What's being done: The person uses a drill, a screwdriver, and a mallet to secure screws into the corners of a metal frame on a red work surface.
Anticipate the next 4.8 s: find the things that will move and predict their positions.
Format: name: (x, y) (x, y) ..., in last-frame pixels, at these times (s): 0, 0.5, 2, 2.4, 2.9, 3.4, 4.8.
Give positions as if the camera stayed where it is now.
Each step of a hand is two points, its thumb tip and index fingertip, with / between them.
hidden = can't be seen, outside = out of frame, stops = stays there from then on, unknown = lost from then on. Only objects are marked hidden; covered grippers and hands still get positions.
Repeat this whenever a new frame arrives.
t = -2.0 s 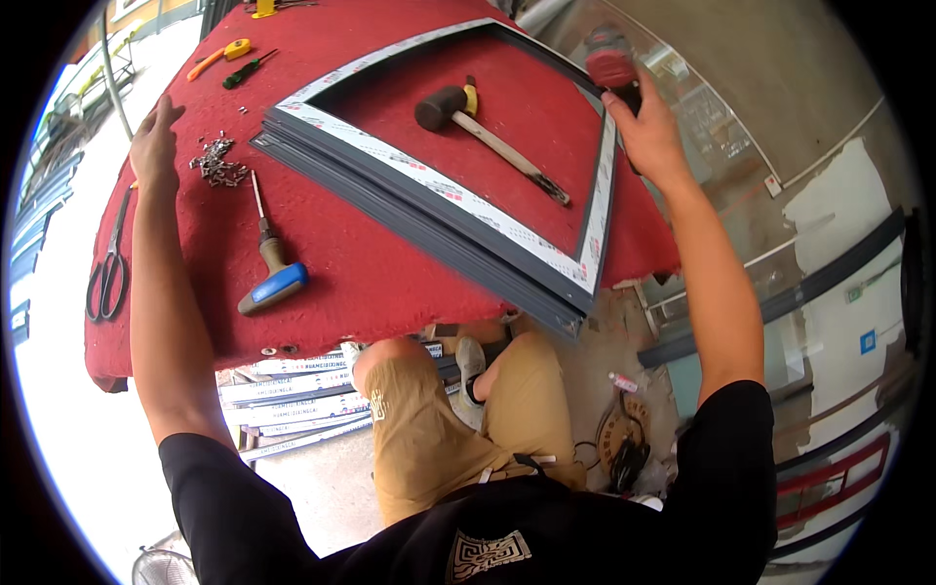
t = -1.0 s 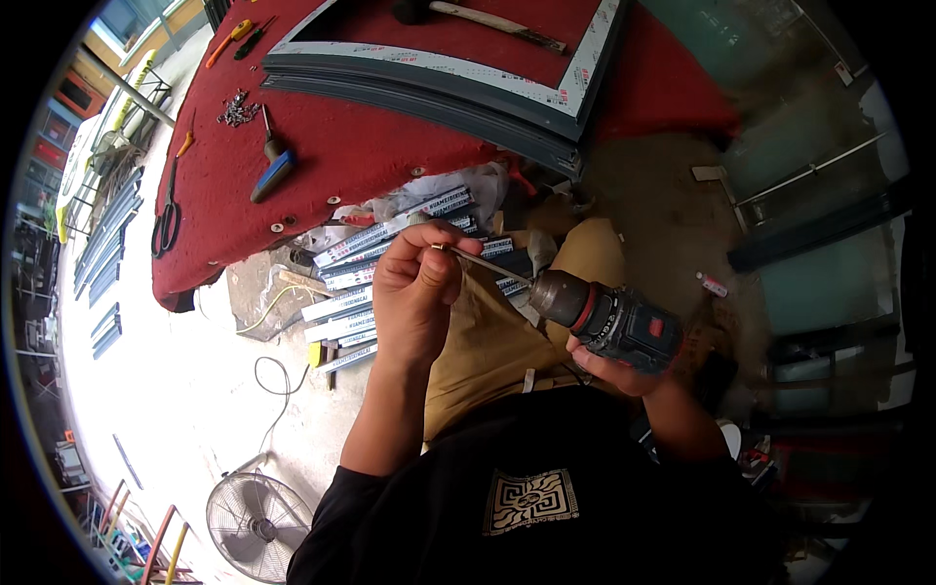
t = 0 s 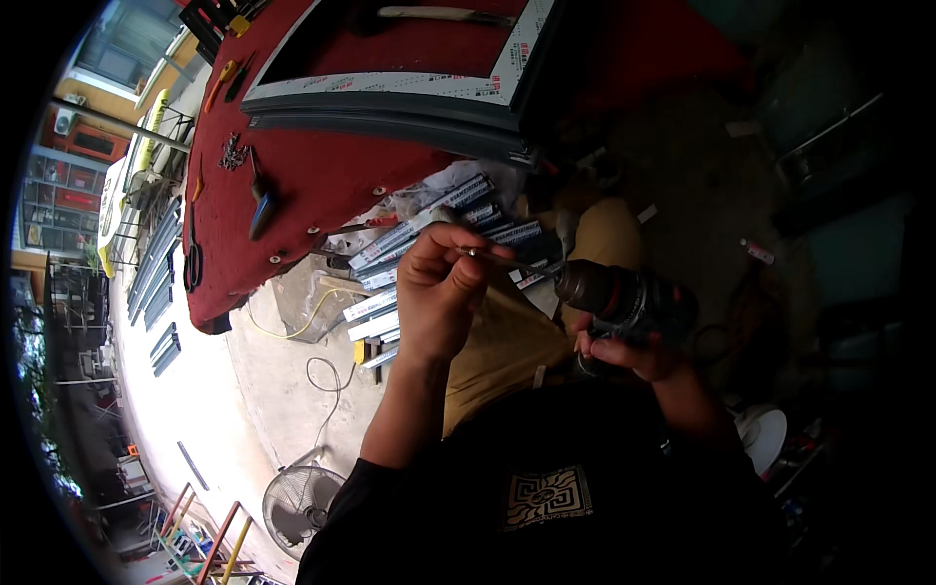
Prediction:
cordless drill: (632, 301) (637, 283) (598, 231) (594, 229) (616, 209) (627, 205) (667, 271)
small silver screw: (467, 252) (506, 230) (478, 137) (476, 140) (509, 129) (530, 122) hidden
left hand: (469, 257)/(473, 239) (505, 232)/(507, 216) (434, 42)/(423, 39) (434, 47)/(425, 42) (446, 47)/(433, 37) (445, 45)/(436, 39) (402, 244)/(405, 212)
right hand: (588, 353)/(581, 319) (608, 331)/(591, 305) (601, 281)/(607, 222) (605, 277)/(603, 222) (625, 248)/(621, 189) (630, 240)/(627, 181) (631, 298)/(628, 283)

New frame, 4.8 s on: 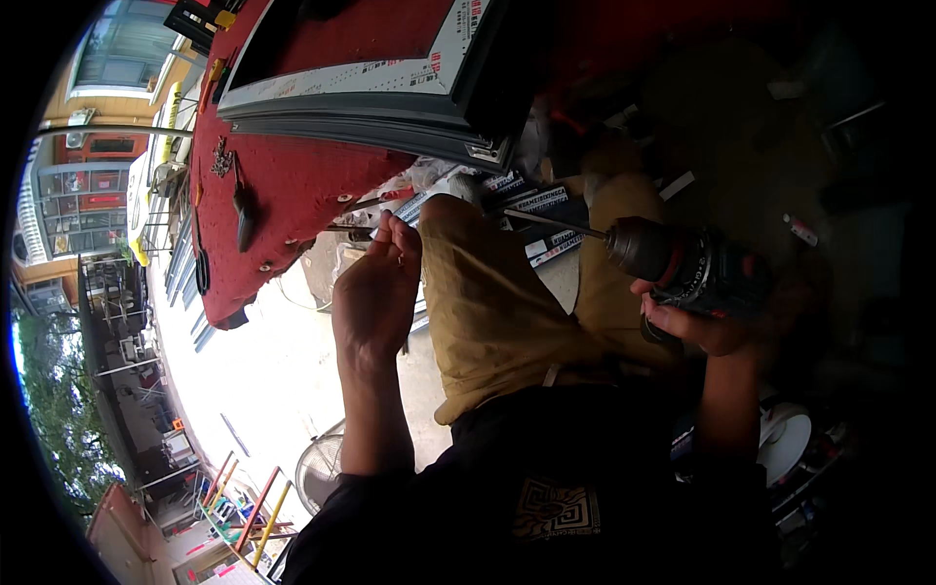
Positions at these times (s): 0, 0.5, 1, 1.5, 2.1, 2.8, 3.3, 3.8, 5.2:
cordless drill: (693, 268) (593, 326) (549, 346) (541, 348) (569, 340) (517, 372) (487, 369) (461, 337) (381, 294)
small silver screw: hidden hidden hidden hidden hidden (400, 218) (402, 215) (434, 107) (395, 154)
left hand: (377, 244)/(382, 206) (438, 295)/(437, 255) (379, 309)/(364, 287) (359, 315)/(341, 300) (370, 296)/(355, 282) (359, 234)/(387, 184) (361, 230)/(417, 170) (411, 343)/(437, 258) (411, 316)/(414, 281)
right hand: (649, 296)/(646, 278) (561, 366)/(547, 333) (526, 381)/(514, 349) (524, 384)/(510, 355) (531, 378)/(524, 349) (504, 390)/(499, 337) (510, 357)/(489, 321) (479, 335)/(462, 287) outside

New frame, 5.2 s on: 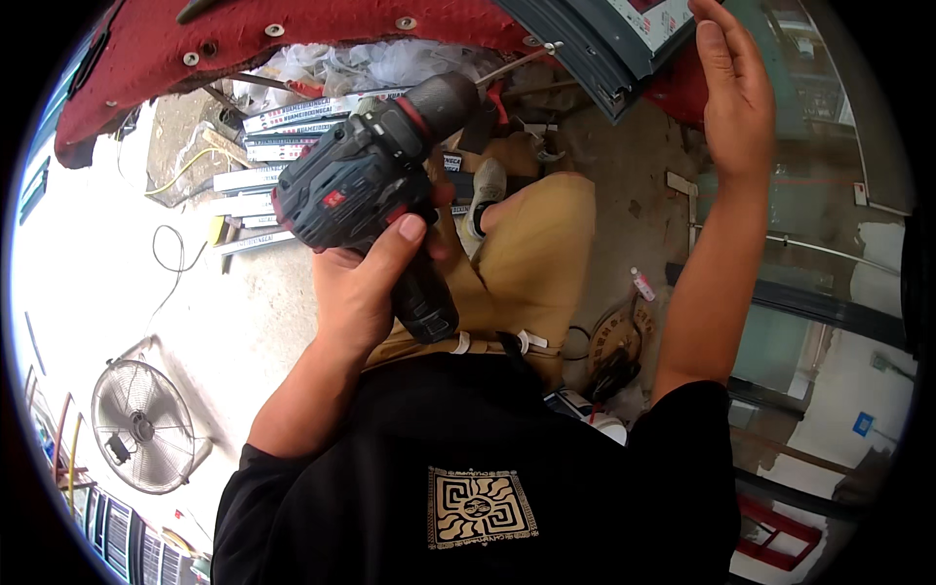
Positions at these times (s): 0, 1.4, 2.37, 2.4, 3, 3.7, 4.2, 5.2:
cordless drill: (369, 173) (442, 159) (497, 184) (485, 173) (466, 168) (447, 168) (433, 171) (374, 260)
small silver screw: (554, 47) (588, 58) (593, 57) (592, 55) (586, 53) (596, 57) hidden hidden
left hand: (416, 215)/(414, 176) (481, 195)/(477, 162) (522, 237)/(527, 209) (524, 233)/(527, 205) (528, 215)/(523, 186) (490, 188)/(508, 178) (450, 199)/(469, 178) (456, 318)/(389, 183)
right hand: (702, 25)/(688, 1) outside/(641, 4) outside/(650, 7) outside/(649, 7) outside/(643, 1) (708, 23)/(681, 9) (597, 215)/(585, 210) (462, 371)/(512, 238)

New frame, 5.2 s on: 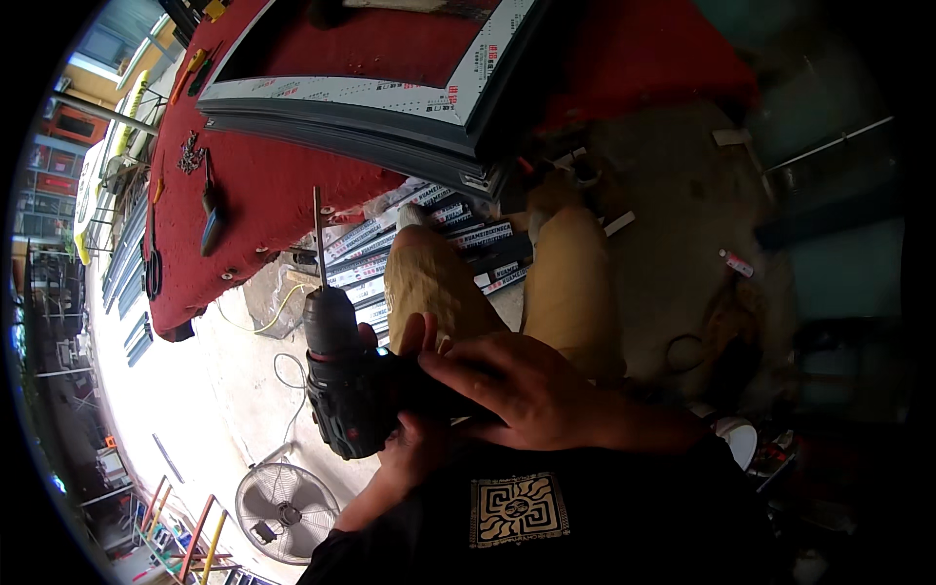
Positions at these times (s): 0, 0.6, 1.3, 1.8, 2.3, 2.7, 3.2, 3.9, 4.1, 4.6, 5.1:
cordless drill: (351, 383) (600, 368) (694, 274) (677, 280) (666, 280) (647, 288) (645, 279) (662, 259) (649, 261) (640, 249) (637, 221)
left hand: (394, 412)/(369, 321) (370, 236)/(368, 155) (429, 19)/(433, 57) (474, 87)/(449, 95) (485, 79)/(444, 103) (474, 100)/(432, 108) (471, 105)/(439, 105) (493, 95)/(446, 109) (488, 101)/(438, 109) (481, 100)/(448, 103) (468, 108)/(438, 110)
right hand: (461, 438)/(428, 347) (531, 374)/(559, 284) (633, 284)/(654, 223) (621, 292)/(627, 232) (630, 292)/(619, 251) (623, 279)/(613, 271) (642, 251)/(614, 268) (612, 280)/(612, 265) (611, 284)/(606, 265) (604, 273)/(598, 255) (607, 260)/(601, 234)

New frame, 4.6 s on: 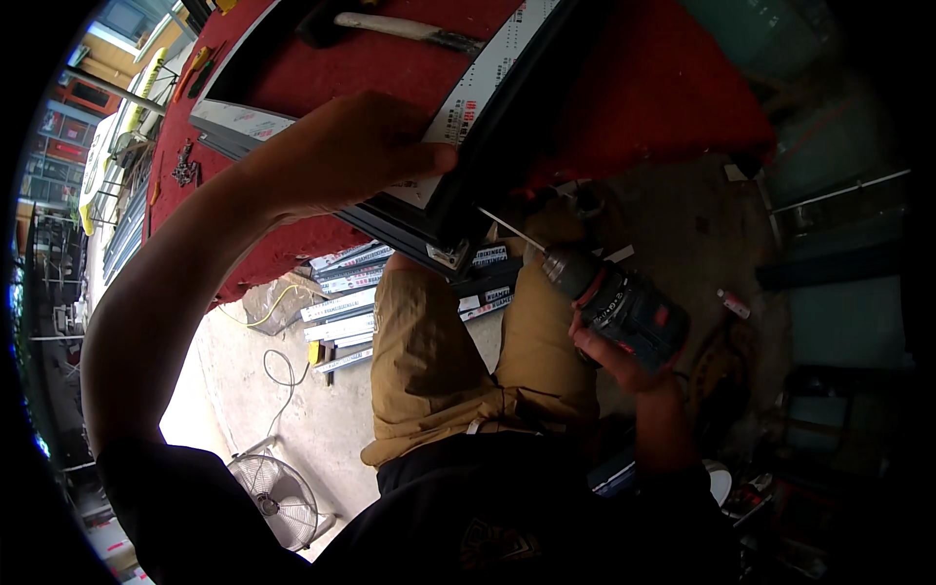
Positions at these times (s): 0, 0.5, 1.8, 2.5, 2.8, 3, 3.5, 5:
cordless drill: (622, 309) (619, 285) (627, 273) (648, 277) (716, 293) (706, 312) (673, 340) (369, 417)
left hand: (453, 158)/(424, 151) (441, 164)/(415, 157) (443, 160)/(420, 153) (468, 157)/(429, 153) (398, 237)/(427, 121) (403, 231)/(422, 135) (413, 225)/(425, 142) (422, 464)/(419, 411)
right hand: (581, 329)/(576, 311) (581, 323)/(580, 295) (607, 295)/(615, 236) (651, 240)/(642, 223) (670, 277)/(681, 252) (654, 305)/(672, 266) (613, 333)/(633, 293) (431, 59)/(437, 62)

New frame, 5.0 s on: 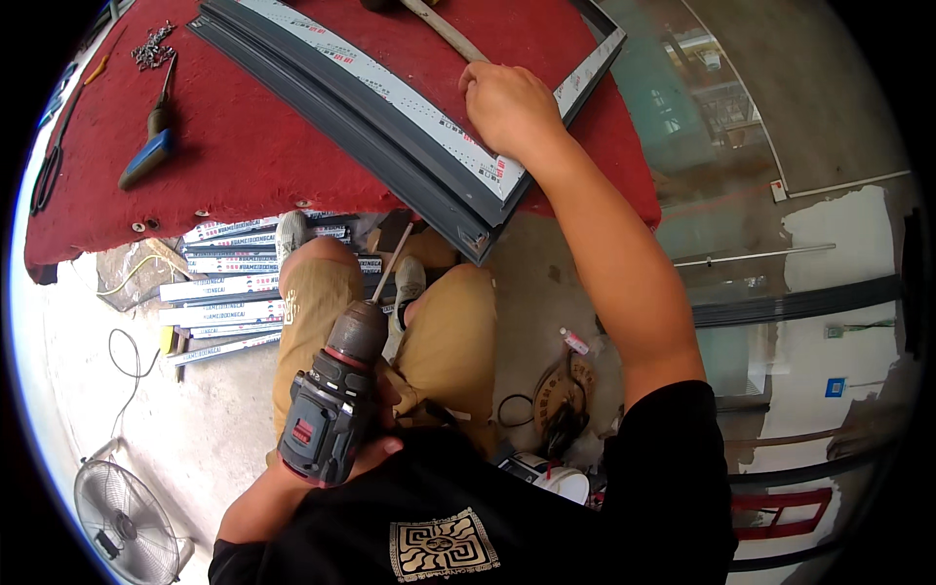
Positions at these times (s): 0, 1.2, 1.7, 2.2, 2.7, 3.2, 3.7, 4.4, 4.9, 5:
cordless drill: (331, 407) (342, 380) (357, 358) (366, 335) (362, 334) (360, 336) (362, 334) (354, 325) stops
small silver screw: hidden hidden (436, 221) (436, 221) (436, 221) (442, 215) (446, 210) (454, 210) stops
left hand: (403, 452)/(390, 398) (400, 424)/(387, 353) (411, 402)/(401, 328) (413, 382)/(413, 307) (410, 378)/(417, 307) (401, 364)/(412, 305) (417, 365)/(416, 314) (398, 360)/(409, 306) (396, 360)/(400, 311) (397, 360)/(399, 310)
right hand: (477, 84)/(470, 86) (438, 70)/(434, 134) (442, 78)/(446, 128) (447, 77)/(451, 118) (445, 79)/(452, 121) (446, 91)/(447, 118) (444, 79)/(450, 120) (445, 68)/(432, 128) stops

